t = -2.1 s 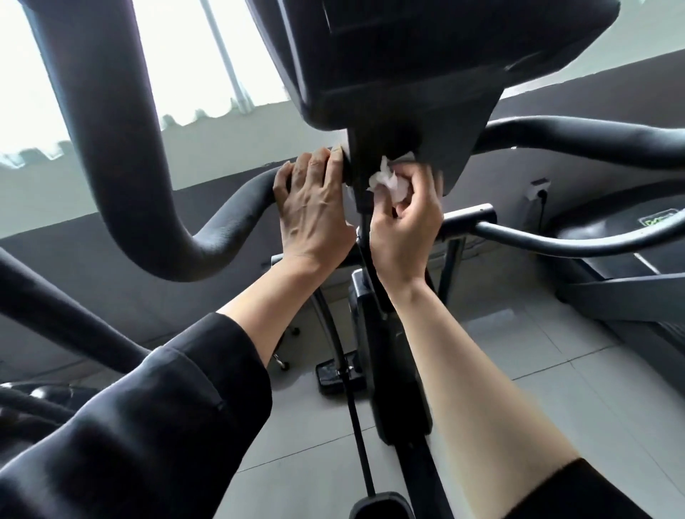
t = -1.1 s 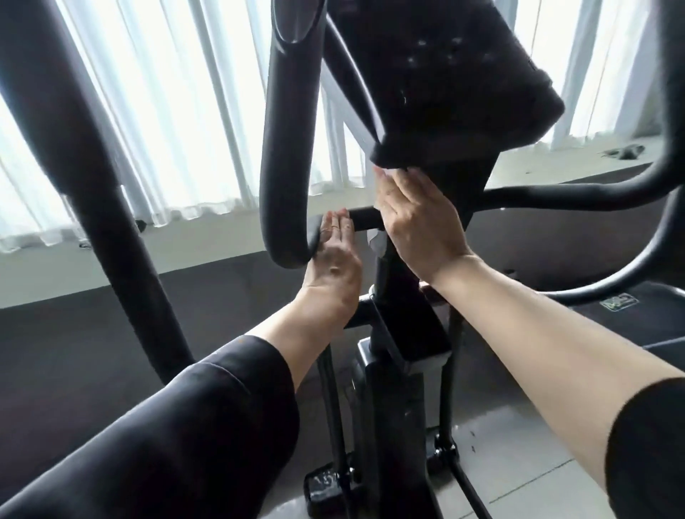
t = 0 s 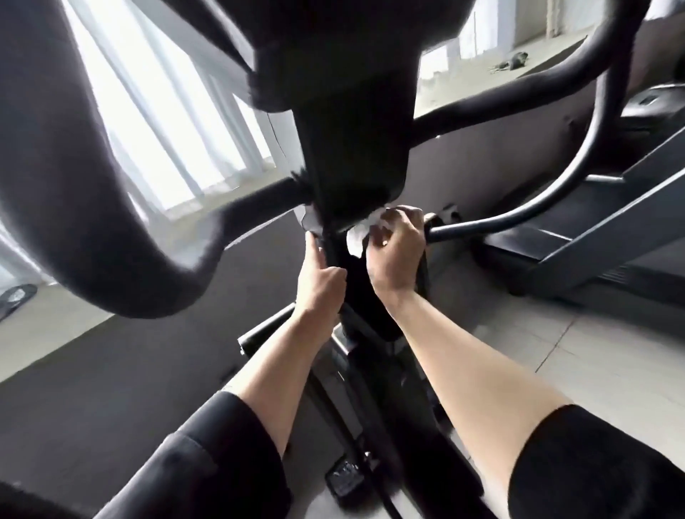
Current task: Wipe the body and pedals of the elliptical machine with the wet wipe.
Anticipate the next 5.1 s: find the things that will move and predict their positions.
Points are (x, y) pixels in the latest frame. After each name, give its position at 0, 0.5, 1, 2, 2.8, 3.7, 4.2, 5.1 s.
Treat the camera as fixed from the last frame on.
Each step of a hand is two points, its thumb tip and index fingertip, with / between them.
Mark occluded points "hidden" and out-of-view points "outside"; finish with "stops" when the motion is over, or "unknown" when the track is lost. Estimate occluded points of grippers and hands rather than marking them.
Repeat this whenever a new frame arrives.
white wet wipe: (364, 231) (372, 257) (413, 226) (475, 106) (511, 75) outside outside outside
left hand: (337, 289)/(335, 228) (354, 266)/(332, 230) (390, 264)/(391, 267) (415, 186)/(420, 147) (465, 153)/(463, 90) outside outside (619, 116)/(609, 54)
right hand: (381, 233)/(377, 221) (377, 263)/(366, 261) (433, 219)/(423, 220) (475, 120)/(465, 117) (537, 112)/(519, 103) outside (653, 25)/outside outside

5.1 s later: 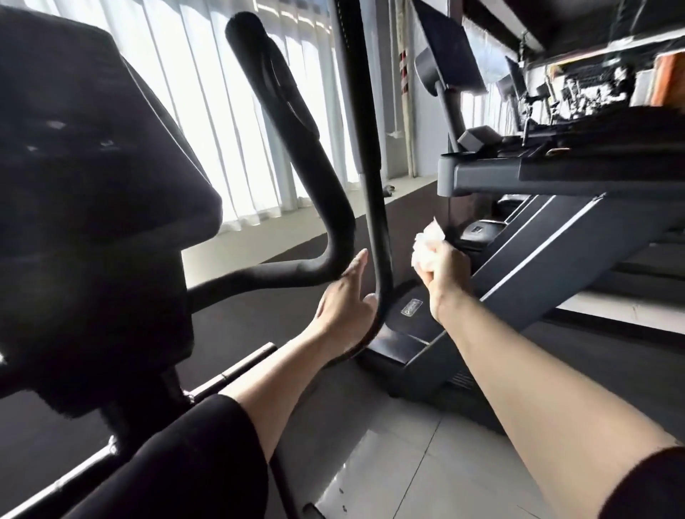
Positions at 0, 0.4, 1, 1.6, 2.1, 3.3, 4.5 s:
white wet wipe: (428, 246) (382, 210) (374, 348) (329, 348) (314, 355) (340, 336) (339, 371)
right hand: (412, 238)/(419, 248) (384, 214)/(384, 215) (376, 328)/(379, 328) (330, 364)/(334, 343) (319, 363)/(313, 347) (354, 331)/(350, 336) (345, 380)/(340, 390)

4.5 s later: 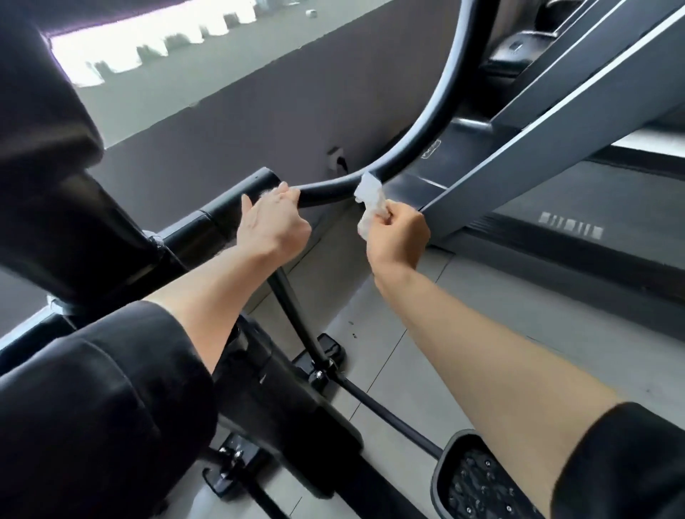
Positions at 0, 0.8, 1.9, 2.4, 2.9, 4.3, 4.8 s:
white wet wipe: (370, 201) outside hidden hidden hidden (467, 74) (446, 87)
left hand: (286, 220)/(296, 181) outside unknown
right hand: (379, 214)/(373, 227) outside unknown

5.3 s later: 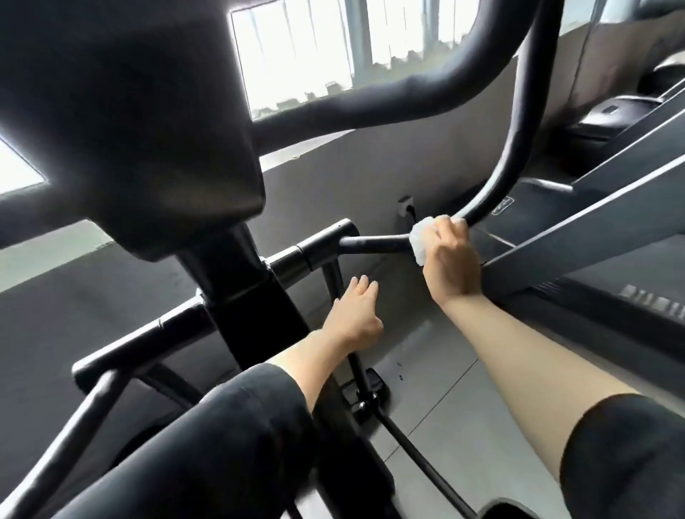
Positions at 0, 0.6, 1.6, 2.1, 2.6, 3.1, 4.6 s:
white wet wipe: (423, 238) (345, 251) (231, 241) (132, 232) outside outside (205, 401)
left hand: (367, 319)/(371, 277) (283, 347)/(272, 323) (174, 315)/(169, 249) (170, 281)/(116, 224) unknown
right hand: (441, 241)/(428, 239) (360, 243)/(358, 242) (235, 255)/(230, 243) (151, 245)/(135, 226) outside outside (208, 414)/(211, 405)

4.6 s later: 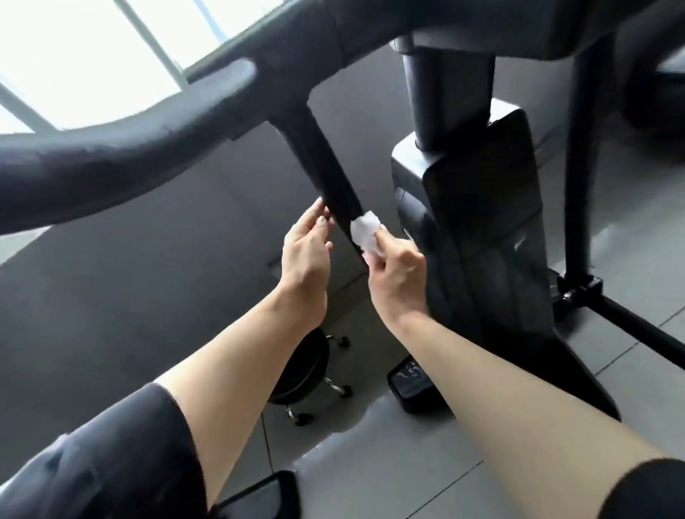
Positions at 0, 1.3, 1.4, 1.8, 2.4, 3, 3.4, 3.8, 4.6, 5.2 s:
white wet wipe: (367, 231) (417, 324) (413, 321) (386, 344) (397, 315) (384, 289) (385, 288) (366, 260) (339, 202) (310, 142)
left hand: (323, 221)/(327, 194) (399, 330)/(412, 326) (404, 325)/(412, 349) (374, 348)/(383, 348) (389, 321)/(391, 305) (376, 300)/(379, 282) (377, 296)/(387, 278) (356, 263)/(368, 244) (330, 219)/(339, 186) (303, 163)/(316, 128)
right hand: (374, 248)/(375, 239) (424, 335)/(411, 341) (422, 330)/(411, 340) (418, 343)/(424, 309) (391, 304)/(397, 310) (376, 274)/(388, 299) (361, 273)/(379, 290) (342, 218)/(356, 220) (321, 179)/(331, 183) (281, 149)/(328, 154)

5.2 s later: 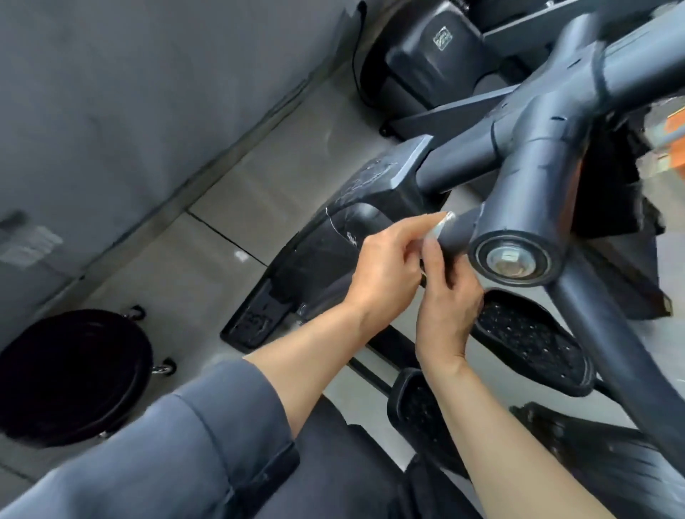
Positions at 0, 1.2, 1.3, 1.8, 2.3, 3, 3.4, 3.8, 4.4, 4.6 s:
white wet wipe: (440, 225) (553, 191) (553, 192) (561, 125) (574, 147) (574, 107) (598, 115) (591, 213) outside outside
left hand: (419, 240)/(448, 213) (517, 175)/(564, 153) (516, 178)/(563, 155) (517, 137)/(562, 90) (541, 121)/(566, 53) (625, 108)/(652, 15) (627, 114)/(652, 13) (613, 181)/(596, 207) (661, 334)/(633, 328) (684, 375)/(677, 380)
right hand: (426, 235)/(431, 228) (580, 222)/(569, 199) (577, 210)/(554, 214) (595, 183)/(620, 141) (580, 190)/(575, 184) (567, 116)/(544, 123) (544, 147)/(570, 121) (576, 231)/(580, 216) (635, 472)/outside (608, 492)/outside

